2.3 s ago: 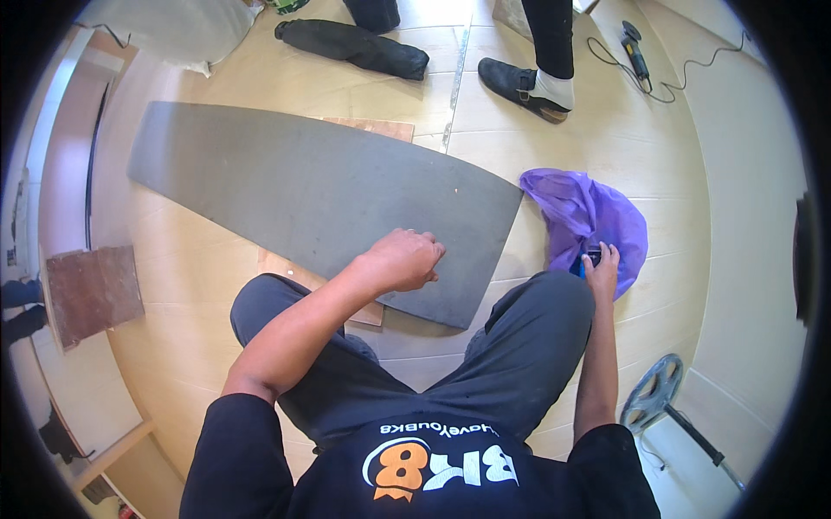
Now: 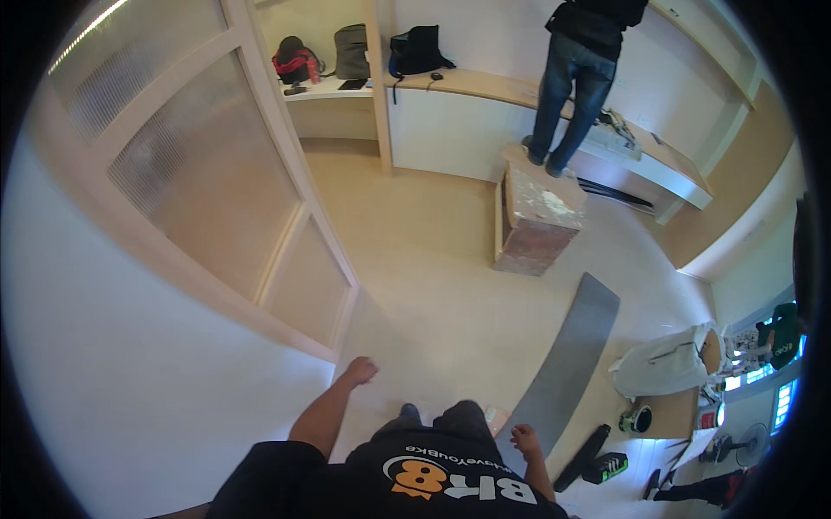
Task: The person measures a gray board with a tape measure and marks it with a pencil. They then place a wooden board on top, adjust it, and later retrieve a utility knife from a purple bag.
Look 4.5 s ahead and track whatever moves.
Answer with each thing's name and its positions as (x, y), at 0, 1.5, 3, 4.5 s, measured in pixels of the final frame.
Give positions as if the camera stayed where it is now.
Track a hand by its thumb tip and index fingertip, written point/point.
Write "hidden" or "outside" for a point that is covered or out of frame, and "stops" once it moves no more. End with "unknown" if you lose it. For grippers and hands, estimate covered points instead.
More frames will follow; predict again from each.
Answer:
left hand: (375, 372)/(373, 372) (377, 177)/(377, 181) (415, 46)/(419, 41) (422, 55)/(426, 56)
right hand: (513, 431)/(513, 431) (465, 252)/(467, 258) (439, 32)/(446, 38) (431, 38)/(440, 36)

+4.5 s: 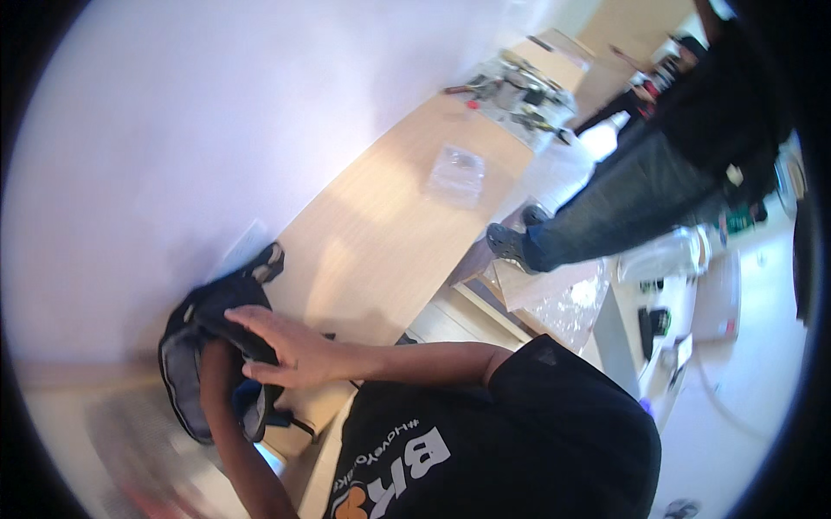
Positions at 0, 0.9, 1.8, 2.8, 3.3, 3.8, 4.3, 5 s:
red and black utility knife: hidden (505, 346) (623, 400) (669, 320) (663, 297) (632, 222) (611, 215) (592, 142)
left hand: (238, 349)/(238, 332) (487, 346)/(475, 342) (626, 393)/(619, 387) (669, 317)/(663, 316) (662, 292)/(657, 294) (631, 219)/(626, 221) (609, 213)/(606, 218) (591, 141)/(588, 143)
right hand: (255, 373)/(235, 311) (476, 383)/(477, 370) (497, 471)/(495, 470) (611, 419)/(609, 418) (637, 368)/(635, 368) (641, 312)/(638, 314) (637, 258)/(637, 263) (616, 175)/(613, 178)

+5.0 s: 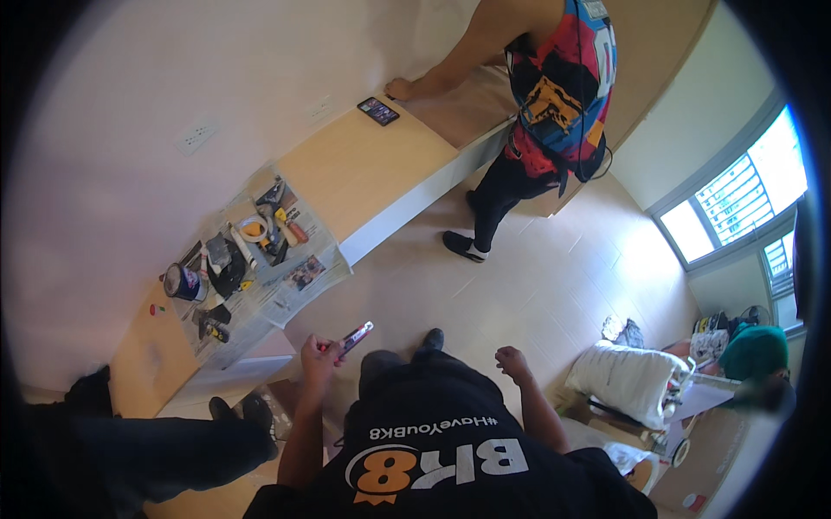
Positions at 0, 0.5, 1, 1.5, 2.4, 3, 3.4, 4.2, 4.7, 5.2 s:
red and black utility knife: (349, 341) (401, 245) (383, 203) (370, 190) (368, 189) (368, 191) (369, 192) (365, 191) (437, 217) (514, 324)
left hand: (338, 342)/(329, 346) (381, 251)/(381, 248) (377, 212)/(379, 207) (371, 199)/(367, 194) (369, 196)/(366, 193) (369, 199)/(366, 195) (368, 199)/(365, 196) (364, 198)/(362, 194) (419, 218)/(430, 219) (495, 321)/(504, 321)
right hand: (496, 355)/(497, 354) (523, 396)/(523, 397) (531, 297)/(533, 300) (521, 310)/(525, 315) (511, 306)/(515, 312) (510, 304)/(512, 309) (510, 303)/(512, 307) (500, 310)/(502, 315) (492, 327)/(493, 333) (404, 422)/(402, 422)

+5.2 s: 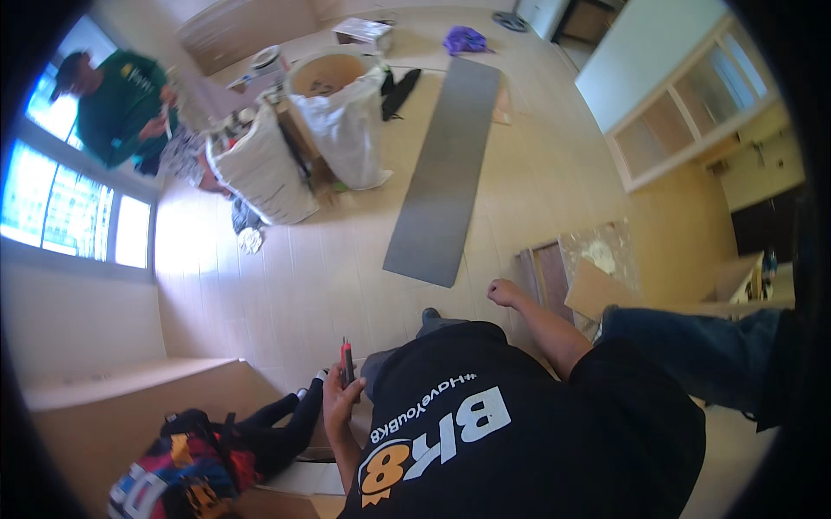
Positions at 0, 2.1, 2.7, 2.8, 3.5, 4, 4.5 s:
red and black utility knife: (347, 365) (546, 105) (553, 82) (562, 74) (596, 71) (598, 63) (573, 78)
left hand: (365, 382)/(355, 371) (545, 109)/(537, 109) (557, 84)/(553, 88) (567, 78)/(564, 80) (609, 74)/(604, 74) (610, 63)/(605, 65) (580, 73)/(577, 76)
right hand: (486, 299)/(488, 297) (593, 140)/(590, 147) (606, 79)/(606, 82) (606, 73)/(607, 75) (601, 51)/(601, 52) (592, 38)/(592, 39) (570, 38)/(572, 41)

